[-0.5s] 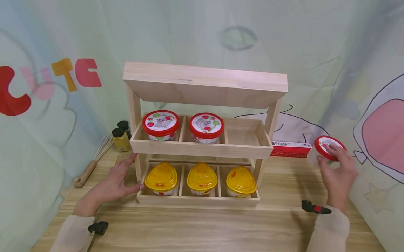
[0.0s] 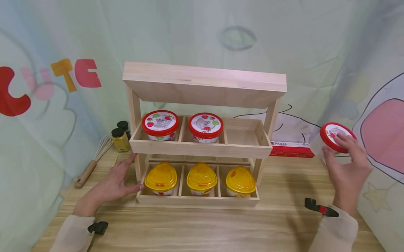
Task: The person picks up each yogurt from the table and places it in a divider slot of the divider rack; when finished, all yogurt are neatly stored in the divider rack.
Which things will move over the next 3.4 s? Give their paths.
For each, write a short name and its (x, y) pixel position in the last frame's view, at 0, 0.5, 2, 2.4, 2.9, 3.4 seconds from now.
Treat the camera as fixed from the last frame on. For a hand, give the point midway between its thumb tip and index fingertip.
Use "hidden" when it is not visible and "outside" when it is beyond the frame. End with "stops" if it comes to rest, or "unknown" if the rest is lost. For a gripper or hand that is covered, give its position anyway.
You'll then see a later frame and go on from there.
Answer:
white yogurt cup with red lid: (332, 141) (334, 135) (271, 122) (258, 122) (248, 126) (244, 129)
right hand: (322, 140) (323, 136) (264, 131) (250, 129) (237, 132) (232, 135)

